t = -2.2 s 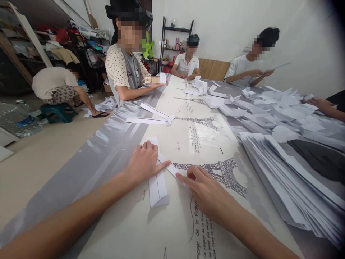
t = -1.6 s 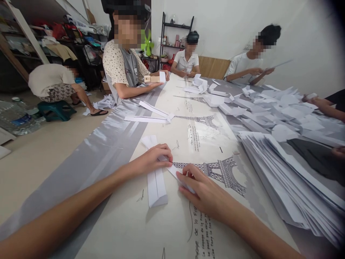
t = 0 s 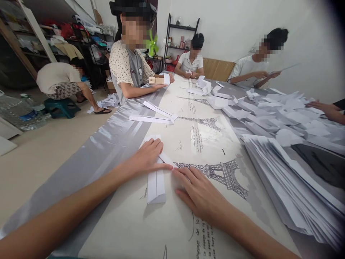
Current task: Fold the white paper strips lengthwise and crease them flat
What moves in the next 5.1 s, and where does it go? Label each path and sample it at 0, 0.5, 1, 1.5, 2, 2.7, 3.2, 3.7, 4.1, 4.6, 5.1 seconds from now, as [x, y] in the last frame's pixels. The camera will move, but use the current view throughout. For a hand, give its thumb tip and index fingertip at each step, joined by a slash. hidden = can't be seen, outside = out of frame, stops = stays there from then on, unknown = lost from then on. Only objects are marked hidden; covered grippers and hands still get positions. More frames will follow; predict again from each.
narrow white paper strip: [171, 164] [170, 165] [175, 168] [177, 169] [178, 170] [174, 167] [176, 164] [174, 157] [176, 157] [178, 156] [197, 122]
folded white paper with center seam: [156, 178] [156, 178] [156, 178] [156, 178] [156, 178] [156, 178] [156, 178] [156, 178] [156, 178] [156, 178] [160, 171]
left hand: [174, 165]/[160, 157] [157, 147]/[151, 147] [155, 144]/[150, 146] [152, 141]/[149, 144] [152, 142]/[149, 143] [151, 141]/[150, 143] [160, 148]/[163, 148] [166, 153]/[163, 157] [168, 156]/[167, 157] [166, 153]/[164, 146] [156, 145]/[156, 144]
right hand: [179, 189]/[171, 174] [180, 187]/[172, 178] [198, 194]/[191, 199] [206, 200]/[201, 209] [203, 195]/[204, 204] [201, 180]/[202, 190] [206, 172]/[203, 178] [207, 159]/[203, 168] [210, 157]/[206, 158] [214, 154]/[209, 154] [221, 171]/[218, 164]

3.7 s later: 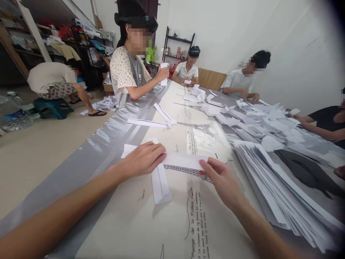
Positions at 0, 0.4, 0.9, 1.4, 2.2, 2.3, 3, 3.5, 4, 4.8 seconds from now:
narrow white paper strip: [172, 159] [175, 159] [176, 159] [194, 128] hidden hidden hidden hidden hidden hidden
left hand: [165, 155]/[161, 160] [167, 159]/[165, 160] [164, 156]/[162, 149] [154, 148]/[155, 148] [168, 164]/[168, 151] [168, 164]/[168, 151] [168, 164]/[166, 155] stops
right hand: [202, 161]/[198, 170] [205, 159]/[202, 161] [208, 157]/[204, 157] [215, 172]/[212, 166] [178, 206]/[169, 203] [178, 207]/[169, 203] [180, 210]/[174, 211] [181, 213]/[173, 200] [178, 194]/[169, 188] [178, 196]/[167, 195]

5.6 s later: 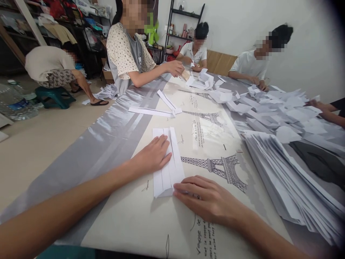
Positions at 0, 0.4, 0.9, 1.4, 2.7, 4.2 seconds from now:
folded white paper with center seam: [161, 173] [161, 173] [161, 172] [159, 172] [159, 146] [159, 146]
folded white paper strip: [177, 161] [177, 161] [176, 161] [175, 163] [181, 151] [186, 151]
left hand: [171, 154]/[170, 148] [171, 153]/[169, 148] [170, 153]/[170, 147] [172, 154]/[170, 146] [183, 179]/[182, 180] [184, 175]/[178, 181]
right hand: [186, 197]/[174, 197] [185, 196]/[179, 199] [185, 199]/[176, 197] [184, 193]/[183, 197] [204, 178]/[201, 186] [201, 182]/[201, 188]

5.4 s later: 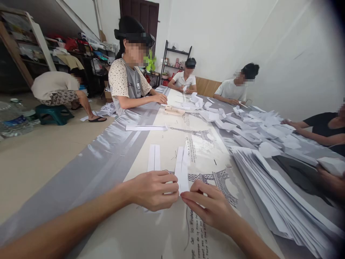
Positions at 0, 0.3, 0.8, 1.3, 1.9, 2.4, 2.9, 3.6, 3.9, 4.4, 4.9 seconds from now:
folded white paper strip: [182, 170] [186, 166] [175, 165] [179, 164] [191, 165] [144, 135] [143, 132] stops
wide white paper sheet: hidden hidden hidden hidden hidden hidden [258, 167] [253, 156] [187, 174] [186, 190] [186, 195]
left hand: [175, 196]/[173, 197] [169, 185]/[165, 188] [171, 183]/[168, 187] [172, 178]/[178, 173] [167, 170]/[172, 162] [137, 138]/[141, 139] [133, 139]/[132, 132] [151, 144]/[154, 140] [178, 176]/[184, 171] [169, 155]/[167, 163] [175, 165]/[173, 170]
right hand: [188, 197]/[184, 198] [197, 188]/[192, 190] [197, 191]/[192, 193] [201, 186]/[191, 182] [234, 162]/[230, 160] [216, 161]/[218, 152] [264, 166]/[265, 166] [252, 163]/[249, 168] [197, 179]/[192, 188] [199, 170]/[193, 160] [186, 182]/[182, 166]

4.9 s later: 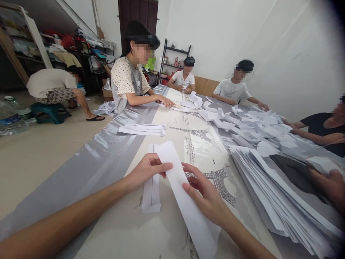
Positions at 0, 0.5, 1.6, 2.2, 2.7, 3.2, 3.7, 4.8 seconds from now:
wide white paper sheet: [184, 194] [181, 195] [184, 189] [180, 190] [181, 188] [176, 189] [161, 171] [180, 192]
left hand: [173, 165]/[172, 170] [173, 164]/[172, 163] [167, 154]/[168, 152] [161, 146]/[161, 155] [173, 161]/[178, 166] [164, 150]/[164, 155] unknown
right hand: [184, 182]/[181, 165] [179, 188]/[177, 169] [186, 181]/[182, 194] [182, 183]/[195, 197] [183, 181]/[187, 196] [180, 183]/[196, 197] [182, 184]/[193, 202] [183, 184]/[179, 168]

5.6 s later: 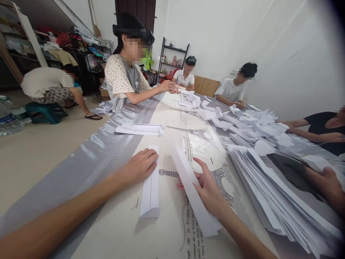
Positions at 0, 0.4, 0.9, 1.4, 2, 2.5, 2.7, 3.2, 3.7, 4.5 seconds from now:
folded white paper with center seam: [151, 183] [156, 188] [156, 188] [152, 194] [151, 198] [152, 201] [152, 202] [153, 196] stops
wide white paper sheet: [191, 187] [182, 186] [182, 192] [184, 197] [181, 200] [181, 203] [181, 204] [181, 203] [180, 205] [180, 201]
left hand: [158, 163]/[161, 163] [159, 165]/[165, 154] [159, 165]/[164, 159] [164, 170]/[170, 163] [169, 179]/[172, 170] [173, 186]/[168, 174] [172, 186]/[169, 167] [167, 176]/[171, 166] [170, 177]/[172, 163] [170, 179]/[169, 162]
right hand: [185, 177]/[190, 162] [184, 182]/[177, 172] [179, 189]/[169, 177] [171, 196]/[174, 166] [181, 181]/[177, 170] [173, 192]/[168, 170] [172, 194]/[167, 172] [173, 198]/[167, 174] [172, 199]/[167, 175] [184, 236]/[169, 189]

